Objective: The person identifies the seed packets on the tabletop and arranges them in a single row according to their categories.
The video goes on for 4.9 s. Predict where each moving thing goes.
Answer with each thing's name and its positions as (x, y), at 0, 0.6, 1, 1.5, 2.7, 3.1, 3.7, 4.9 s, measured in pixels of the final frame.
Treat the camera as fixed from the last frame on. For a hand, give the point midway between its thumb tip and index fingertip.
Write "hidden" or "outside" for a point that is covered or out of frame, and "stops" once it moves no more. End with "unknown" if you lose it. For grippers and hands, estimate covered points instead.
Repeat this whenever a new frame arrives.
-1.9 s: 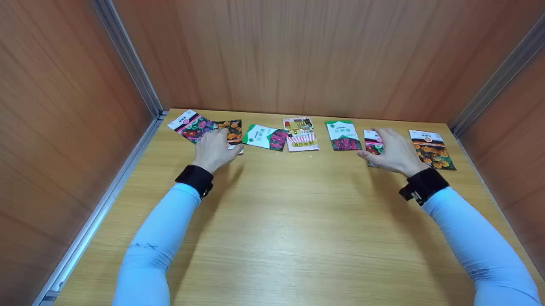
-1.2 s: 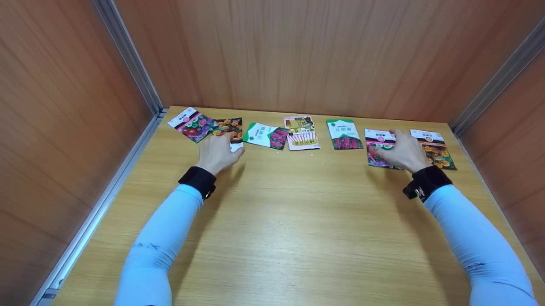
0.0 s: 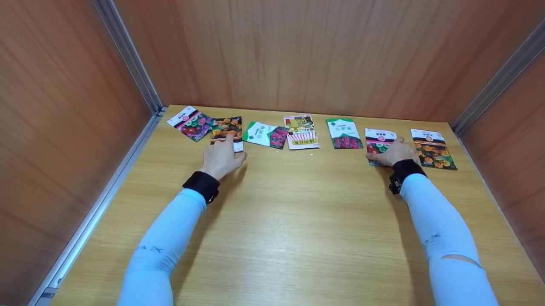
purple and pink aster seed packet: (383, 148) (385, 145) (378, 140) (375, 133) (327, 161) (327, 166) (322, 153) (280, 154)
left hand: (235, 146) (240, 158) (242, 159) (248, 159) (299, 139) (318, 148) (312, 148) (266, 144)
right hand: (382, 147) (384, 145) (377, 146) (377, 136) (333, 153) (324, 155) (324, 140) (325, 147)

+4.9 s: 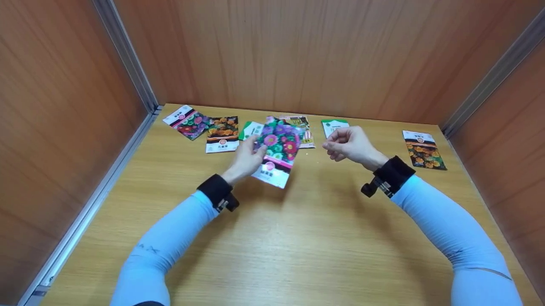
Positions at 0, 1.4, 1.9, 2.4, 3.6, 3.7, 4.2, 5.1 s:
purple and pink aster seed packet: (277, 152) (184, 170) (174, 174) (175, 173) (165, 173) (157, 164) stops
left hand: (263, 142) (161, 164) (147, 181) (144, 183) (142, 168) (144, 164) (174, 130) (197, 129)
right hand: (321, 145) (333, 157) (331, 161) (330, 164) (329, 168) (329, 168) (327, 170) (313, 167)

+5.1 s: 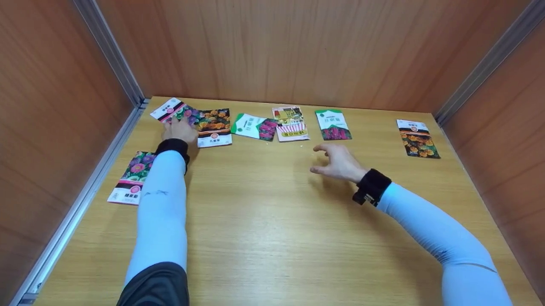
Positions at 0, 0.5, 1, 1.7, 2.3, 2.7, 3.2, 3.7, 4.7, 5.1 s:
purple and pink aster seed packet: (176, 114) (172, 118) (171, 128) (175, 135) (177, 135) (179, 133) (175, 128) (181, 127) (194, 172) (194, 176)
left hand: (186, 123) (186, 129) (182, 135) (187, 134) (176, 133) (173, 128) (162, 117) (165, 117) (178, 170) (193, 167)
right hand: (308, 160) (309, 163) (306, 166) (297, 170) (297, 173) (298, 175) (294, 176) (281, 173) (260, 175) (268, 174)

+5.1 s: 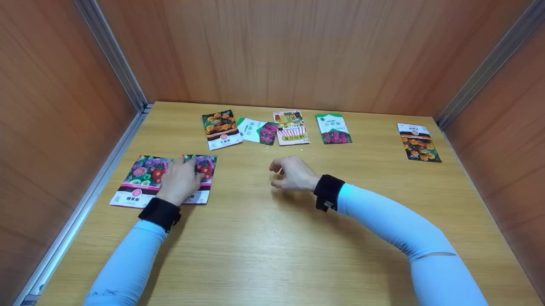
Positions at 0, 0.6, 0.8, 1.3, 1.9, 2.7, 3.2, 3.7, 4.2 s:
seed packet with pink striped awning: (291, 128) (291, 128) (291, 128) (291, 128) (291, 128) (290, 128) (295, 126) (295, 128) (287, 148)
left hand: (194, 171) (197, 179) (196, 182) (219, 168) (240, 168) (246, 170) (247, 170) (249, 169) (265, 153)
right hand: (268, 178) (277, 173) (278, 171) (280, 161) (301, 128) (302, 136) (308, 142) (313, 138) (303, 146)

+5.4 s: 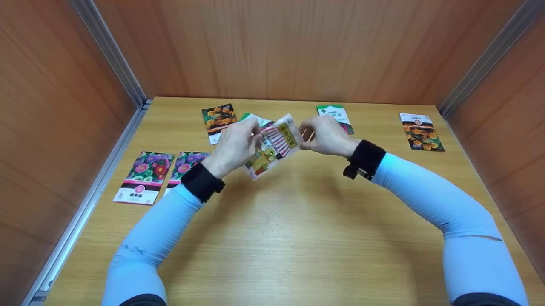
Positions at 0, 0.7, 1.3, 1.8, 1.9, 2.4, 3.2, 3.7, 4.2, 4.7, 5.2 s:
seed packet with pink striped awning: (272, 146) (243, 163) (237, 177) (236, 178) (237, 178) (236, 179) (231, 191) stops
green and white seed packet with magenta flowers: (259, 124) (259, 124) (259, 124) (259, 124) (259, 124) (259, 124) (259, 124) (260, 128) (267, 132) (277, 139) (280, 142)
left hand: (257, 137) (224, 157) (216, 179) (214, 179) (214, 179) (212, 180) (259, 154) (267, 136) (275, 141) (276, 140) (268, 136)
right hand: (296, 143) (303, 149) (305, 158) (306, 165) (307, 167) (303, 173) (293, 169) (290, 161) (293, 153) (286, 147) (281, 149)

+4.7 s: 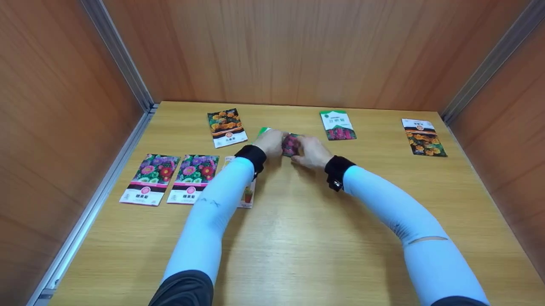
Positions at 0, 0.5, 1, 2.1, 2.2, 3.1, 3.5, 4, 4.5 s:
green and white seed packet with magenta flowers: (280, 142) (283, 145) (285, 149) (292, 165) (291, 166) (284, 184) stops
left hand: (280, 143) (272, 140) (275, 145) (289, 166) (288, 168) (280, 191) (279, 189) (279, 189) (279, 183)
right hand: (289, 150) (284, 152) (289, 154) (286, 163) (285, 166) (279, 179) (274, 184) (275, 182) (283, 164)

